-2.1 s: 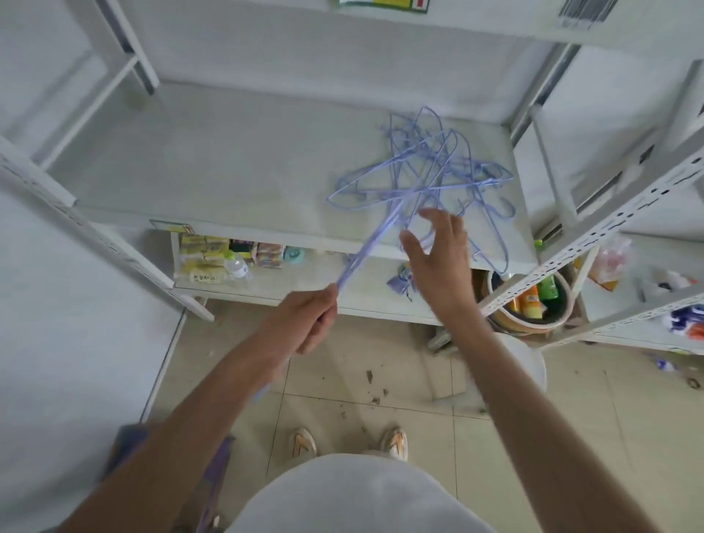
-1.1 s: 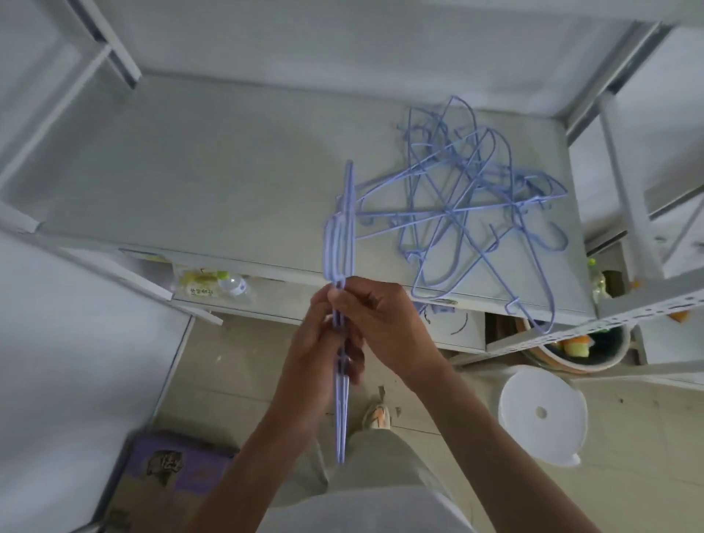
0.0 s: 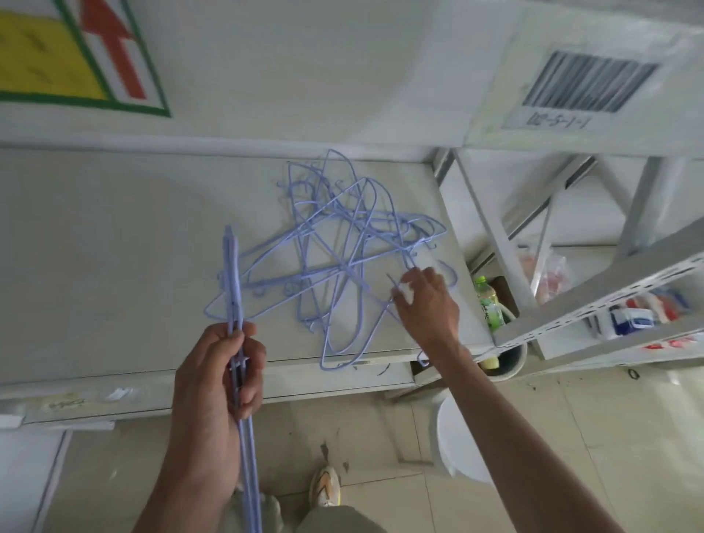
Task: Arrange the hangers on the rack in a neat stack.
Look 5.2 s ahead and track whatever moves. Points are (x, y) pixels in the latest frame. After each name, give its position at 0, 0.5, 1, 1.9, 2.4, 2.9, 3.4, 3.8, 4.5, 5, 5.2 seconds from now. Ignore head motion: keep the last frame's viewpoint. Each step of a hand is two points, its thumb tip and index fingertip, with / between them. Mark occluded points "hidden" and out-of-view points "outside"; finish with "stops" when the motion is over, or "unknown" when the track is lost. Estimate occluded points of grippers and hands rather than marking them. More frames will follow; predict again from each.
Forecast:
bunch of blue hangers: (240, 379) (306, 361) (281, 369) (266, 387) (252, 405) (217, 411) (223, 428) (284, 398) (310, 428) (329, 388) (332, 379)
blue plastic hanger: (381, 277) (387, 288) (381, 306) hidden hidden hidden hidden hidden hidden hidden hidden
blue plastic hanger: hidden hidden hidden (333, 261) (330, 264) (369, 268) (370, 277) (354, 315) (349, 442) hidden hidden
blue plastic hanger: (365, 269) (365, 269) (365, 269) (365, 269) (365, 269) (365, 269) (365, 269) (354, 312) (355, 416) hidden hidden
left hand: (239, 335)/(253, 334) (296, 326)/(313, 328) (283, 312)/(296, 314) (269, 329)/(290, 325) (243, 352)/(270, 345) (205, 357)/(251, 348) (224, 376)/(262, 367) (286, 314)/(307, 320) (329, 324)/(353, 315) (327, 323)/(346, 313) (342, 325)/(349, 307)
right hand: (394, 288)/(403, 280) (429, 282)/(428, 282) (390, 296)/(378, 286) (358, 307)/(357, 337) (344, 274)/(356, 276) (416, 253)/(426, 257) (417, 283)/(422, 280) (398, 280)/(420, 276) (333, 309)/(387, 270) (362, 296)/(371, 274) (335, 372)/(330, 396)

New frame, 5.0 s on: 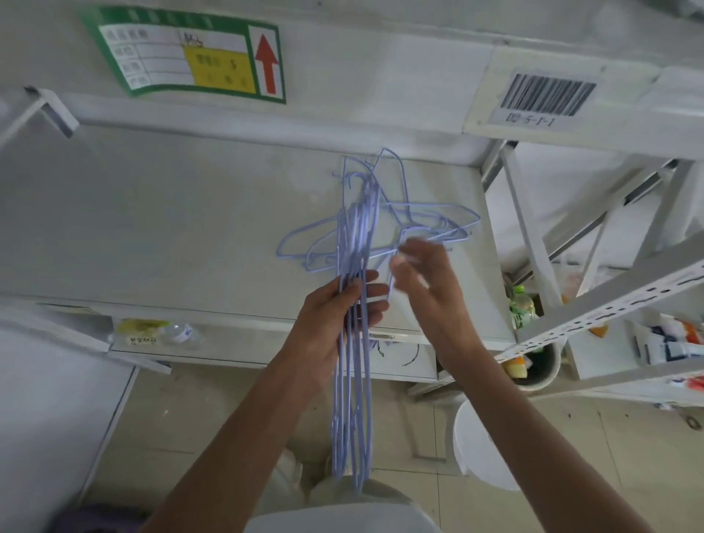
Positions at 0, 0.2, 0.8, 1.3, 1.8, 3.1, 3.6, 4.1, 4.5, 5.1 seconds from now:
bunch of blue hangers: (354, 335) (358, 327) (366, 339) (356, 327) (314, 346) (184, 374) (179, 369) (173, 367) (158, 351) (204, 299)
blue plastic hanger: (396, 233) (396, 233) (396, 233) (396, 233) (396, 233) (368, 226) (386, 230) (394, 232) (386, 264) (393, 272)
left hand: (360, 283)/(376, 278) (372, 285)/(380, 273) (383, 294)/(391, 293) (369, 281)/(390, 282) (333, 297)/(359, 297) (200, 316)/(234, 312) (196, 300)/(219, 297) (190, 304)/(222, 302) (173, 291)/(203, 286) (218, 273)/(237, 274)
right hand: (390, 262)/(402, 249) (361, 318)/(354, 343) (360, 368)/(335, 378) (352, 367)/(325, 386) (298, 399)/(274, 422) (308, 275)/(316, 287) (317, 269)/(319, 280) (332, 268)/(330, 278) (357, 300)/(350, 295) (398, 255)/(401, 239)

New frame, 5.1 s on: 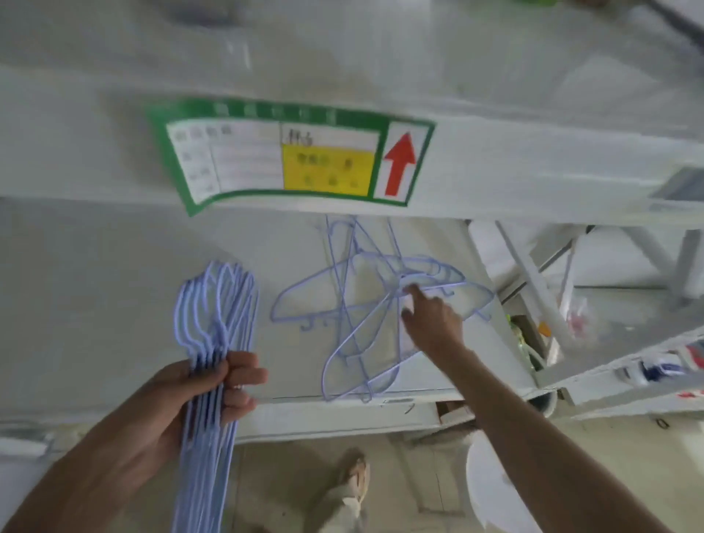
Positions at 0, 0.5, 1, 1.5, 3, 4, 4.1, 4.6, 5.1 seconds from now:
bunch of blue hangers: (211, 407) (219, 405) (201, 389) (212, 389) (211, 477) (206, 468) (205, 457) (176, 396) (200, 416)
blue plastic hanger: (405, 327) (405, 334) (403, 321) (362, 301) (264, 511) hidden hidden hidden hidden
blue plastic hanger: (366, 291) (366, 291) (366, 291) (366, 291) (261, 495) hidden hidden hidden hidden
left hand: (223, 367)/(250, 369) (225, 357)/(255, 352) (207, 347)/(235, 342) (219, 360)/(245, 358) (241, 397)/(257, 364) (238, 381)/(261, 363) (229, 387)/(253, 363) (198, 345)/(220, 332) (224, 360)/(247, 359)
right hand: (407, 308)/(406, 290) (427, 297)/(423, 290) (430, 290)/(425, 298) (392, 285)/(401, 287) (252, 421)/(226, 440) (178, 510)/(145, 521) (185, 502)/(150, 513) outside (200, 512)/outside

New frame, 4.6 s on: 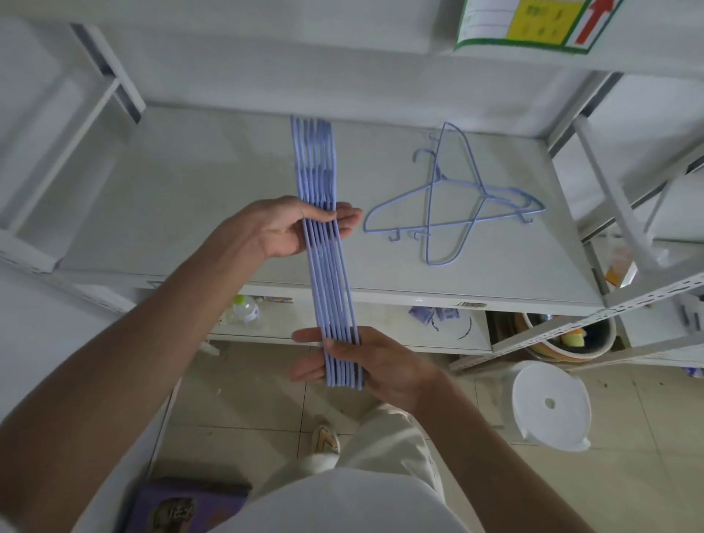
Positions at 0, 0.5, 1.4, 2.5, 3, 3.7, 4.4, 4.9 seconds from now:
bunch of blue hangers: (327, 253) (341, 270) (359, 258) (384, 266) (374, 279) (366, 268) (390, 263) (382, 278)
blue plastic hanger: (454, 194) (454, 194) (454, 194) (469, 203) (492, 240) (488, 185) (471, 210) (457, 223)
left hand: (336, 222)/(352, 214) (356, 234)/(369, 238) (371, 229)/(379, 225) (386, 225)/(390, 224) (384, 230)/(390, 227) (365, 221)/(372, 216) (382, 223)/(395, 214) (380, 234)/(379, 231)
right hand: (323, 339)/(297, 339) (348, 327)/(317, 354) (357, 339)/(341, 352) (497, 220)/(496, 221) (523, 235)/(521, 239) (533, 167)/(523, 174) (491, 181)/(488, 188) (472, 198)/(477, 180)

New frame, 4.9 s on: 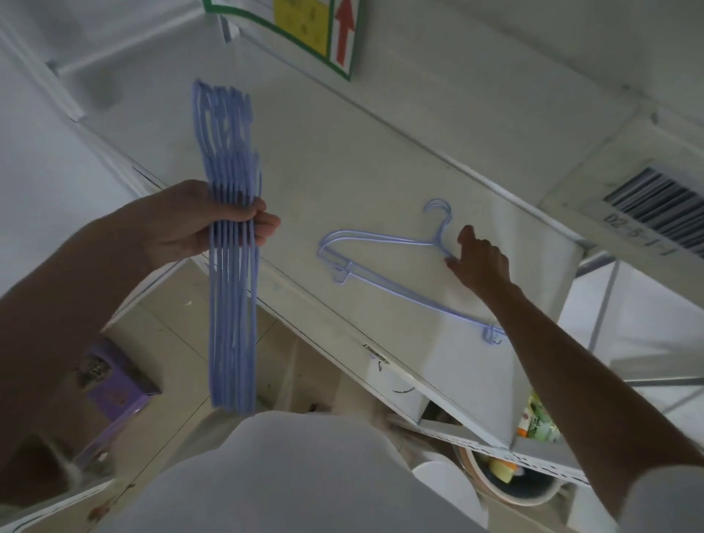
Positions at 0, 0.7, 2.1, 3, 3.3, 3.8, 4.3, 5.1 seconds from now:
bunch of blue hangers: (232, 253) (240, 282) (266, 394) (283, 422) (278, 435) (293, 428) (292, 421) (322, 394)
blue plastic hanger: (424, 273) (376, 282) hidden hidden hidden hidden hidden hidden
blue plastic hanger: (422, 276) (378, 287) hidden hidden hidden hidden hidden hidden
left hand: (253, 212)/(264, 212) (266, 238)/(275, 238) (304, 352)/(336, 351) (329, 391)/(350, 385) (330, 399)/(350, 399) (344, 393)/(357, 395) (335, 389)/(346, 389) (364, 357)/(369, 348)
right hand: (450, 257)/(466, 242) (399, 265)/(393, 279) (214, 431)/(201, 411) outside/(175, 508) outside (228, 529)/outside (239, 503)/(214, 525) (277, 487)/(255, 494)

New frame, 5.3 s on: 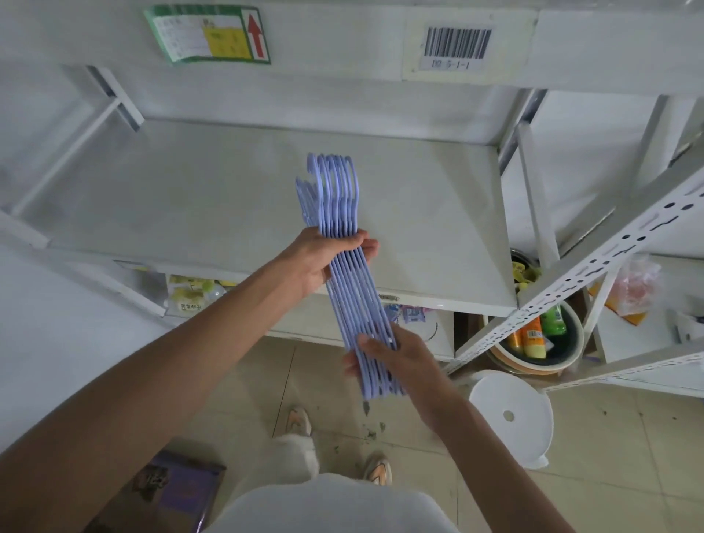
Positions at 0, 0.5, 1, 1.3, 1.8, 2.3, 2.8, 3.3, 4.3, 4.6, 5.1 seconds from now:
bunch of blue hangers: (350, 277) (354, 213) (329, 209) (324, 202) (339, 205) (348, 221) (351, 230) (353, 220) (350, 222) (349, 221) (234, 244)
left hand: (363, 241)/(365, 241) (366, 190)/(371, 180) (306, 198)/(320, 200) (296, 170)/(303, 171) (312, 175)/(314, 183) (320, 186)/(310, 208) (317, 211)/(317, 207) (320, 196)/(319, 200) (336, 210)/(316, 203) (337, 202)/(315, 206) (209, 215)/(178, 247)
right hand: (358, 336)/(357, 337) (386, 226)/(391, 211) (343, 218)/(380, 219) (344, 208)/(383, 213) (365, 219)/(391, 210) (373, 226)/(397, 214) (386, 224)/(392, 219) (390, 207)/(392, 200) (366, 212)/(397, 216) (364, 201)/(392, 211) (233, 203)/(288, 215)

